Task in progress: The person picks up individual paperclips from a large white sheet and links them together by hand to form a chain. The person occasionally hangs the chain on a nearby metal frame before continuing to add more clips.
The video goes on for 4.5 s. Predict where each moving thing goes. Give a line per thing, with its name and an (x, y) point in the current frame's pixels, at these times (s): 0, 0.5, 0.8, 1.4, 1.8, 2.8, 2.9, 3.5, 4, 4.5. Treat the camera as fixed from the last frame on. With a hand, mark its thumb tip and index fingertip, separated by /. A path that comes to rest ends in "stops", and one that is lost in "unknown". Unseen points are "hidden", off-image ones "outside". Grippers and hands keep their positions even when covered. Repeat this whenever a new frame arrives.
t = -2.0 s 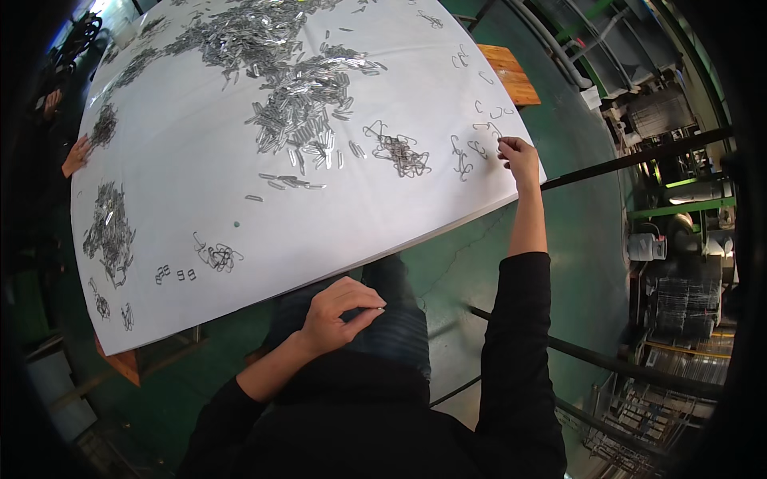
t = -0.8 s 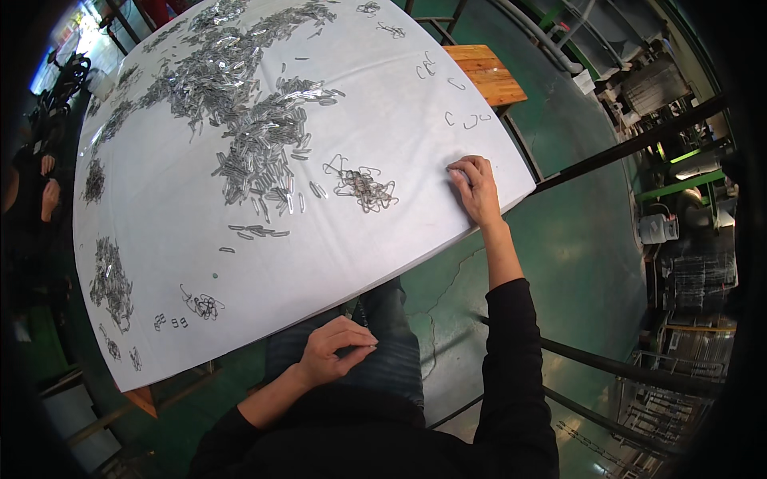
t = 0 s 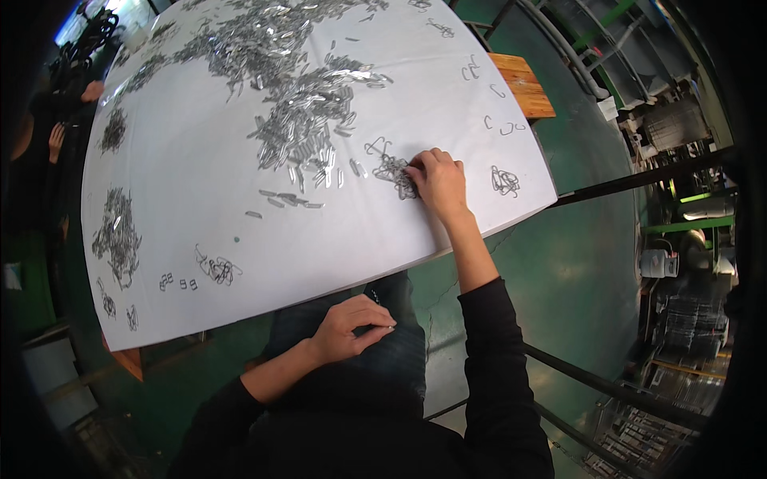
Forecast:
chain of linked clips and hooks: (375, 296) (389, 320) (374, 314) (386, 302) (392, 303) (387, 304) (387, 306) (388, 306) (391, 296) (385, 292)
C-shaped wire hook: hidden (379, 132) (405, 138) (416, 272) (410, 298) hidden hidden hidden hidden hidden
oblong metal clip: hidden hidden hidden hidden hidden (348, 162) (350, 159) (361, 156) (403, 277) hidden
left hand: (388, 330)/(390, 325) (384, 325)/(386, 320) (386, 318)/(386, 313) (390, 306)/(394, 299) (391, 308)/(397, 298) (352, 163)/(349, 154) (352, 165)/(351, 153) (356, 165)/(358, 156) (397, 281)/(400, 275) (393, 295)/(397, 289)
right hand: (412, 168)/(417, 164) (386, 135)/(381, 129) (407, 147)/(407, 143) (416, 277)/(414, 275) (410, 301)/(409, 300) (404, 305)/(408, 302) (404, 306)/(408, 303) (400, 307)/(406, 305) (398, 296)/(405, 292) (439, 212)/(442, 207)

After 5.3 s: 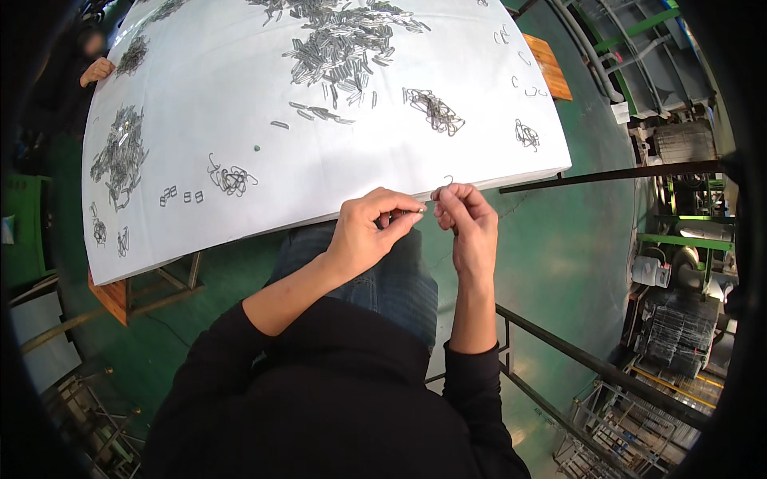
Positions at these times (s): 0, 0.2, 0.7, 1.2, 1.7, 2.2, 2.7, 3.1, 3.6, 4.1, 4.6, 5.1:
chain of linked clips and hooks: (401, 214) (414, 210) (417, 217) (424, 219) (418, 222) (415, 225) (412, 223) (409, 211) (411, 215) (401, 222) stops
C-shaped wire hook: (445, 184) (433, 211) (451, 215) (451, 224) (445, 223) (439, 222) hidden hidden hidden hidden hidden hidden
oblong metal clip: hidden hidden hidden hidden (398, 94) (400, 90) (437, 201) (439, 201) hidden hidden hidden hidden
C-shaped wire hook: hidden hidden hidden hidden hidden hidden hidden hidden (458, 131) (456, 133) (451, 204) (445, 214)
left hand: (415, 217)/(420, 209) (415, 216)/(423, 198) (399, 126)/(398, 106) (403, 103)/(404, 90) (397, 105)/(400, 93) (398, 97)/(396, 90) (433, 201)/(434, 198) (427, 209)/(430, 201) (420, 225)/(421, 214) (416, 225)/(416, 216) (418, 224)/(420, 215) (424, 224)/(425, 216)
right hand: (445, 194)/(440, 193) (434, 216)/(436, 212) (445, 220)/(448, 220) (440, 227)/(445, 226) (435, 227)/(441, 224) (429, 226)/(436, 225) (426, 223)/(433, 220) (432, 223)/(443, 215) (463, 139)/(466, 138) (457, 141)/(463, 138) (453, 210)/(448, 211) (445, 217)/(445, 215)

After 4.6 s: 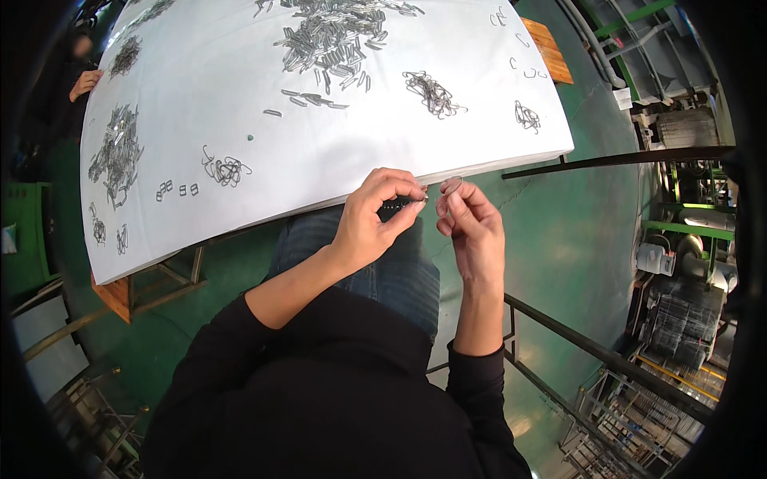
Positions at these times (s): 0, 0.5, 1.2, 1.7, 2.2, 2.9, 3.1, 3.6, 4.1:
C-shaped wire hook: (449, 187) (443, 197) (439, 209) hidden hidden hidden hidden hidden hidden
oblong metal clip: hidden hidden (366, 82) (433, 180) (431, 189) hidden hidden hidden hidden
C-shaped wire hook: hidden hidden hidden hidden hidden (454, 120) (454, 155) (446, 197) (454, 204)
left hand: (416, 208)/(417, 199) (422, 209)/(422, 200) (368, 93)/(369, 76) (426, 181)/(432, 173) (419, 196)/(429, 189) (416, 215)/(424, 206) (415, 207)/(423, 197) (419, 206)/(425, 176) (349, 123)/(350, 113)
right hand: (451, 194)/(446, 194) (442, 200)/(443, 198) (429, 212)/(431, 211) (422, 207)/(427, 204) (451, 180)/(455, 175) (453, 121)/(455, 121) (455, 159)/(450, 158) (443, 200)/(446, 199) (439, 213)/(449, 211)

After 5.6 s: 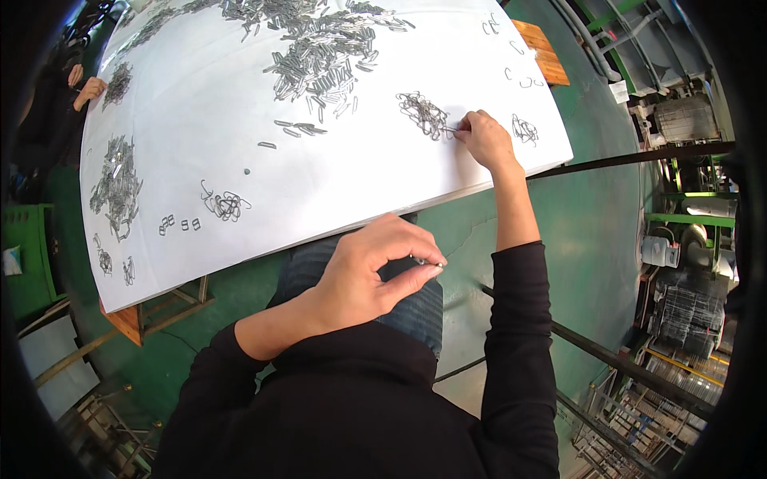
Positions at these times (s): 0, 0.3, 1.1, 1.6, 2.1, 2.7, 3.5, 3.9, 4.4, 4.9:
chain of linked clips and hooks: (423, 260) (419, 271) (420, 262) (424, 259) (397, 260) (399, 259) (415, 251) (415, 262) (414, 266) (430, 274)
C-shaped wire hook: (453, 129) (460, 127) (449, 254) (448, 250) (451, 266) (427, 260) hidden hidden hidden hidden
oblong metal clip: hidden hidden hidden hidden (310, 124) (396, 187) (438, 255) hidden hidden hidden
C-shaped wire hook: hidden hidden hidden hidden hidden hidden hidden (425, 121) (474, 139) (490, 146)
left hand: (429, 270)/(435, 262) (425, 278)/(431, 271) (424, 266)/(434, 242) (427, 266)/(435, 241) (305, 125)/(307, 119) (382, 186)/(385, 181) (427, 262)/(431, 253) (422, 269)/(425, 261) (422, 274)/(426, 266) (427, 275)/(429, 267)
right hand: (460, 133)/(464, 129) (458, 133)/(461, 130) (442, 263)/(447, 265) (442, 261)/(450, 267) (431, 272)/(443, 274) (410, 264)/(424, 264) (447, 201)/(452, 194) (420, 126)/(426, 124) (477, 144)/(474, 151) (493, 154)/(495, 152)

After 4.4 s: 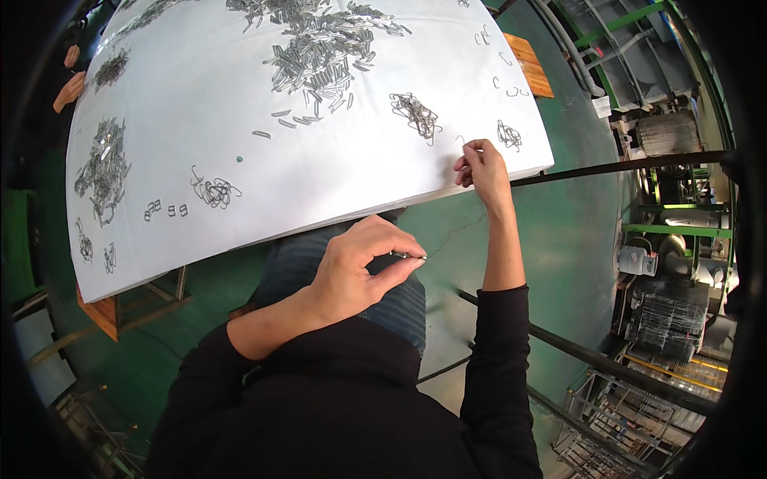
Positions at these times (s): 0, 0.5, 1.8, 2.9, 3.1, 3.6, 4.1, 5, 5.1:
chain of linked clips and hooks: (405, 255) (420, 264) (409, 259) (419, 238) (410, 241) (409, 235) (389, 231) (415, 237) (419, 235)
C-shaped wire hook: (461, 141) (475, 150) (481, 147) (465, 188) (445, 242) (442, 229) (444, 231) hidden hidden
oblong metal clip: hidden hidden hidden hidden hidden hidden (290, 122) (429, 215) (432, 219)
left hand: (412, 264)/(417, 255) (416, 266)/(419, 257) (410, 266)/(413, 257) (424, 244)/(429, 235) (424, 246)/(427, 235) (416, 241)/(422, 222) (293, 117)/(291, 110) (424, 223)/(424, 216) (423, 226)/(424, 219)
right hand: (464, 146)/(460, 153) (478, 157)/(480, 156) (484, 154)/(482, 155) (470, 199)/(465, 200) (455, 241)/(450, 244) (438, 236)/(441, 239) (434, 235)/(436, 238) (408, 239)/(417, 234) (407, 239)/(416, 233)

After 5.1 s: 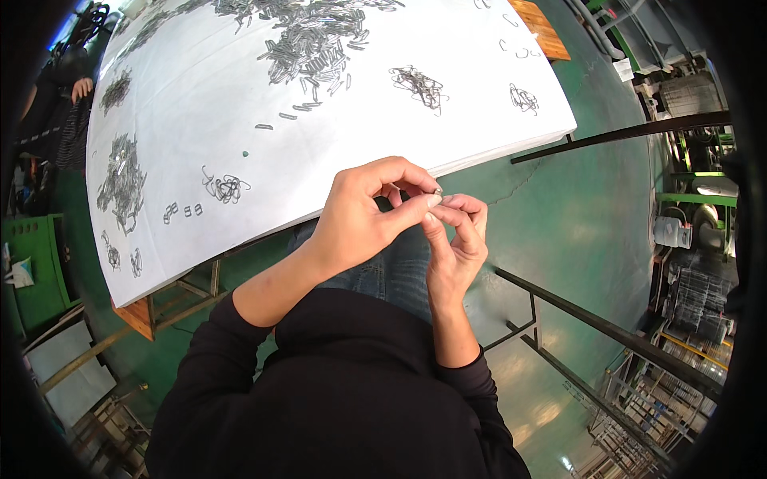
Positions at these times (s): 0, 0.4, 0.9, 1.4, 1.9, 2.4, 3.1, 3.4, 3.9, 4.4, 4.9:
chain of linked clips and hooks: (427, 211) (418, 206) (402, 206) (417, 198) (435, 205) (511, 216) (639, 370) (634, 407) (618, 445) (625, 446) (642, 436)
C-shaped wire hook: hidden hidden (459, 96) (466, 113) (479, 200) (610, 220) hidden hidden hidden hidden hidden
C-shaped wire hook: hidden hidden (450, 99) (456, 120) stops
left hand: (428, 200)/(429, 194) (415, 211)/(419, 203) (415, 214)/(417, 205) (425, 208)/(429, 200) (448, 209)/(454, 189) (458, 157)/(459, 116) (439, 158)/(457, 153) (435, 154)/(451, 150) (427, 151)/(441, 148) (419, 144)/(431, 142) (415, 142)/(425, 139)
right hand: (416, 216)/(425, 209) (454, 123)/(457, 125) (457, 96)/(461, 101) (465, 115)/(465, 119) (488, 198)/(481, 195) (607, 229)/(607, 217) unknown

